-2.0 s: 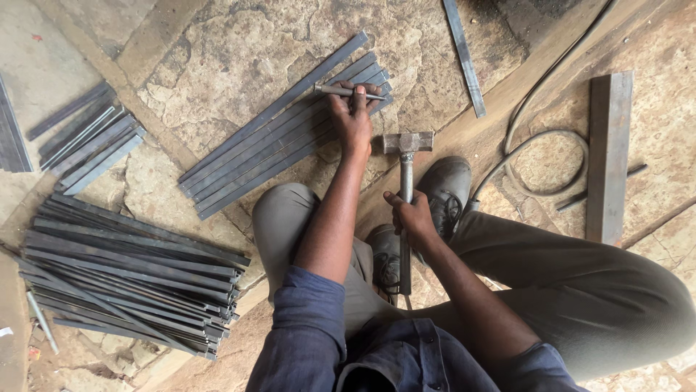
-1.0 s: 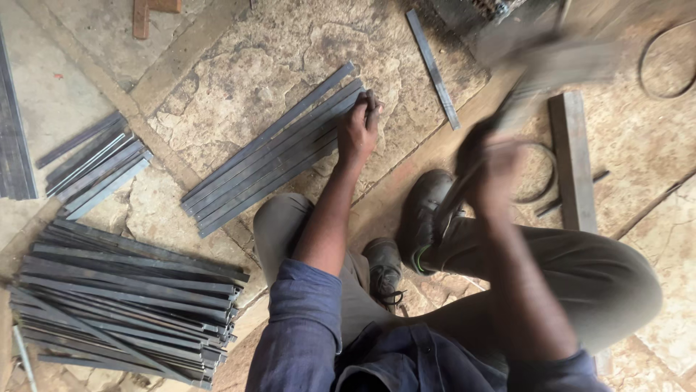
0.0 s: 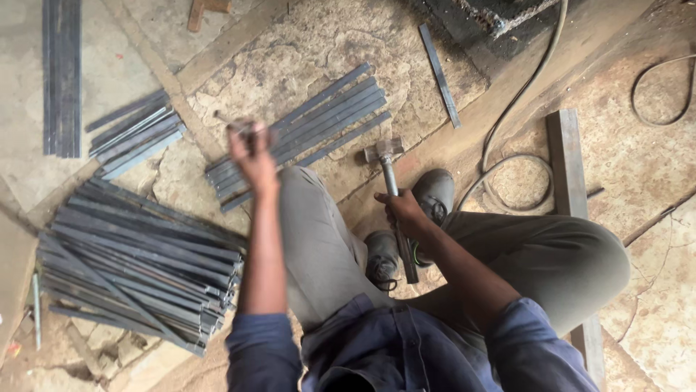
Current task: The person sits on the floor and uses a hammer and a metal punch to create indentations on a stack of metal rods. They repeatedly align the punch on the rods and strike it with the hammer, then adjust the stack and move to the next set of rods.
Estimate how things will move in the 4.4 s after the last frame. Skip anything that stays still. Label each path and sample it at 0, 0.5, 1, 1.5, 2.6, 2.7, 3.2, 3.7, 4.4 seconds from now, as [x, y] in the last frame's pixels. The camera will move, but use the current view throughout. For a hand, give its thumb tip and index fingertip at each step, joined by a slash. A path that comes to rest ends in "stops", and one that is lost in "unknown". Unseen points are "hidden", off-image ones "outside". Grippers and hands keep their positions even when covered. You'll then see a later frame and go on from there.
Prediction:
metal-handled hammer: [391, 188] [387, 204] [389, 206] [388, 205] [389, 203] [388, 202] [390, 202] [388, 198] [372, 183]
left hand: [260, 128]/[257, 128] [255, 230]/[257, 219] [263, 210]/[263, 197] [260, 207]/[262, 199] [262, 209]/[263, 202] [263, 210]/[264, 202] [268, 211]/[260, 196] [271, 193]/[250, 171] [281, 186]/[242, 175]
right hand: [377, 195]/[387, 205] [373, 209]/[384, 219] [375, 211]/[385, 222] [374, 211]/[385, 222] [376, 211]/[386, 221] [375, 211]/[385, 221] [377, 208]/[387, 219] [375, 204]/[384, 212] [368, 194]/[378, 174]

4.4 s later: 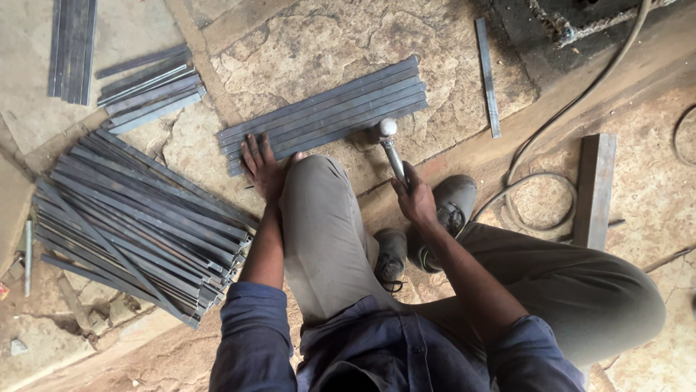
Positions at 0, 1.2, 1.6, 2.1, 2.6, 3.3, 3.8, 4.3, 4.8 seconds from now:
metal-handled hammer: [398, 169] [402, 181] [411, 181] [410, 183] [409, 184] [479, 161] [472, 172] [508, 146] [488, 97]
pointed metal punch: hidden [428, 31] [451, 44] [456, 44] [455, 46] [459, 51] [458, 55] [463, 61] [459, 71]
left hand: [303, 154]/[263, 134] [385, 58]/[373, 52] [424, 83]/[411, 68] [424, 84]/[412, 70] [424, 86]/[414, 72] [430, 85]/[421, 72] [430, 87]/[423, 73] [438, 93]/[435, 77] [438, 100]/[441, 88]
right hand: [392, 180]/[406, 161] [394, 192]/[403, 194] [398, 188]/[404, 199] [396, 188]/[402, 196] [396, 191]/[402, 200] [457, 163]/[458, 176] [454, 170]/[455, 184] [503, 153]/[489, 169] [491, 102]/[501, 109]

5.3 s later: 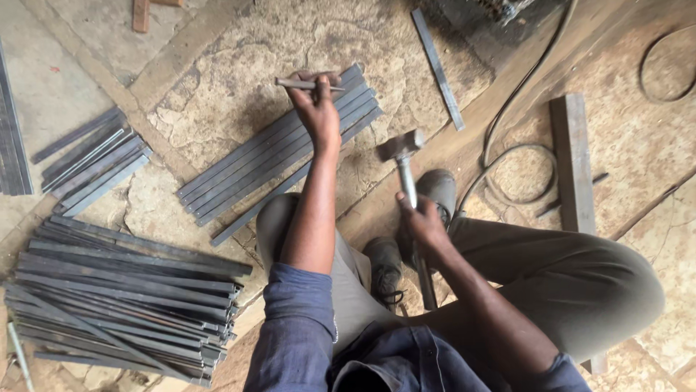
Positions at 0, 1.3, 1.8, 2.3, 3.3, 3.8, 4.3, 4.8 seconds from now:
metal-handled hammer: [409, 191] [369, 228] [368, 220] [367, 219] [363, 203] [356, 197] [361, 212] [332, 158]
pointed metal punch: [310, 85] [221, 293] stops
single flat metal strip: [268, 130] [268, 130] [268, 125] [306, 156] [387, 124] [384, 123] [267, 101] [278, 102]
left hand: [321, 78]/[312, 72] [214, 230]/[189, 220] [200, 213]/[181, 203] [261, 273]/[261, 279] [393, 259]/[408, 256] [392, 245]/[392, 230] [192, 184]/[191, 182] [277, 156]/[238, 133]
right hand: [398, 194]/[397, 203] [364, 238]/[381, 232] [364, 232]/[381, 226] [364, 230]/[380, 221] [380, 213]/[395, 204] [374, 216]/[390, 208] [360, 222]/[373, 224] [334, 176]/[334, 171]

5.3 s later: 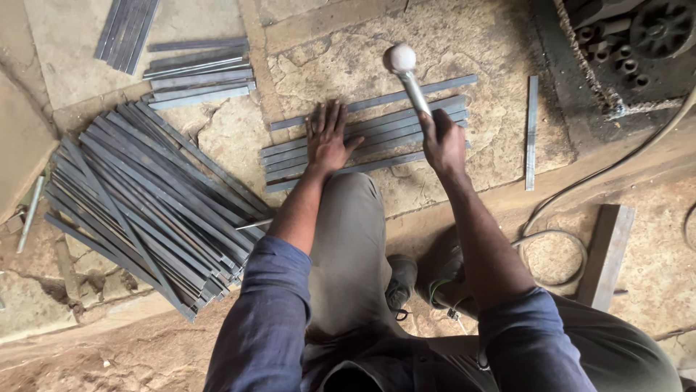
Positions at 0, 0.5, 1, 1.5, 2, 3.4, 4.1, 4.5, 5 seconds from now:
metal-handled hammer: [422, 109] [463, 105] [516, 157] [513, 186] [509, 190] [489, 175] [492, 197] [478, 166] [500, 189]
set of flat metal strips: [368, 139] [368, 139] [368, 139] [368, 139] [368, 139] outside outside stops
single flat metal strip: [373, 102] [374, 99] [375, 101] [376, 120] [384, 118] outside hidden hidden hidden
left hand: [362, 138]/[342, 103] [365, 135]/[345, 100] [357, 133]/[342, 103] [357, 176]/[338, 130] [329, 134]/[330, 130] [355, 17]/outside [274, 195]/[257, 185] [288, 212]/[271, 198] [348, 225]/[345, 212]
right hand: [428, 116]/[426, 126] [464, 109]/[464, 124] [513, 155]/[502, 172] [511, 184]/[497, 199] [508, 191]/[494, 207] [491, 183]/[476, 196] [500, 188]/[478, 204] [478, 157]/[455, 166] [481, 200]/[489, 189]

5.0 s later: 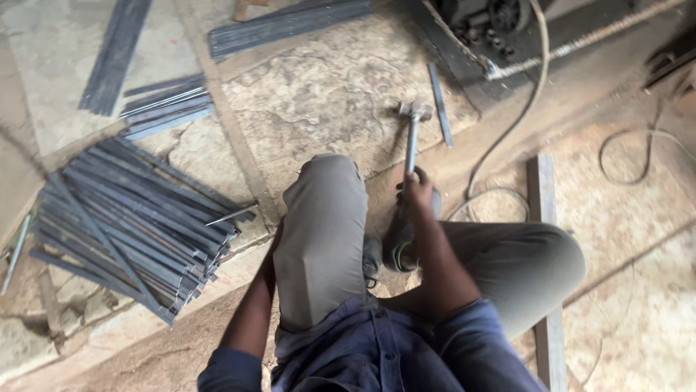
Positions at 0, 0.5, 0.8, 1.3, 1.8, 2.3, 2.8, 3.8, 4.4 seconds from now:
metal-handled hammer: [411, 152] [422, 135] [441, 123] [440, 96] [450, 116] stops
bundle of flat metal strips: [116, 52] [116, 52] [116, 52] [116, 52] [116, 52] [116, 52] [116, 52] [56, 83] [55, 81]
left hand: [303, 217]/[300, 209] [311, 260]/[311, 254] [310, 266]/[310, 260] [286, 249]/[278, 243] [274, 225]/[266, 220] [265, 216]/[247, 211] [128, 153]/[83, 159] [111, 150]/[50, 151] [107, 146]/[50, 146]
right hand: [406, 171]/[412, 163] [417, 146]/[415, 150] [427, 149]/[432, 144] [447, 103]/[451, 92] [310, 150]/[305, 132] [264, 180]/[253, 162] [264, 178]/[253, 159] [258, 179]/[248, 160] [257, 179]/[247, 160]

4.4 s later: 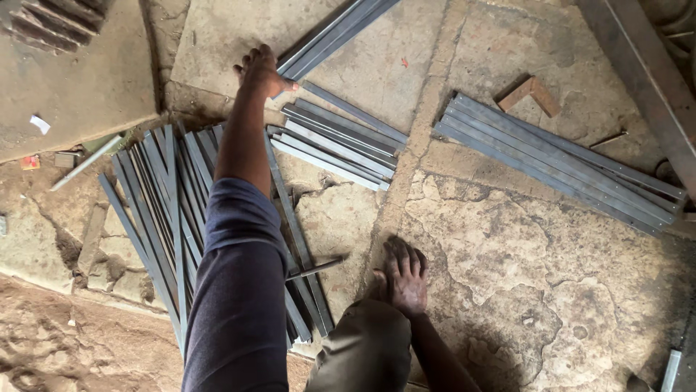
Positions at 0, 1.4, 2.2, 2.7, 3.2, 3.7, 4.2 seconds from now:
bundle of flat metal strips: [335, 30] [338, 33] [356, 94] [424, 183] [426, 295] [410, 355] [472, 381]
left hand: [296, 91]/[258, 44] [292, 86]/[278, 63] [337, 127]/[326, 119] [404, 224]/[404, 228] [414, 341]/[414, 349] outside outside
right hand: [376, 271]/[389, 243] [370, 275]/[383, 246] [361, 280]/[375, 259] [390, 351]/[399, 323] [436, 377]/[421, 359] [401, 369]/[398, 371] [455, 369]/[449, 375]

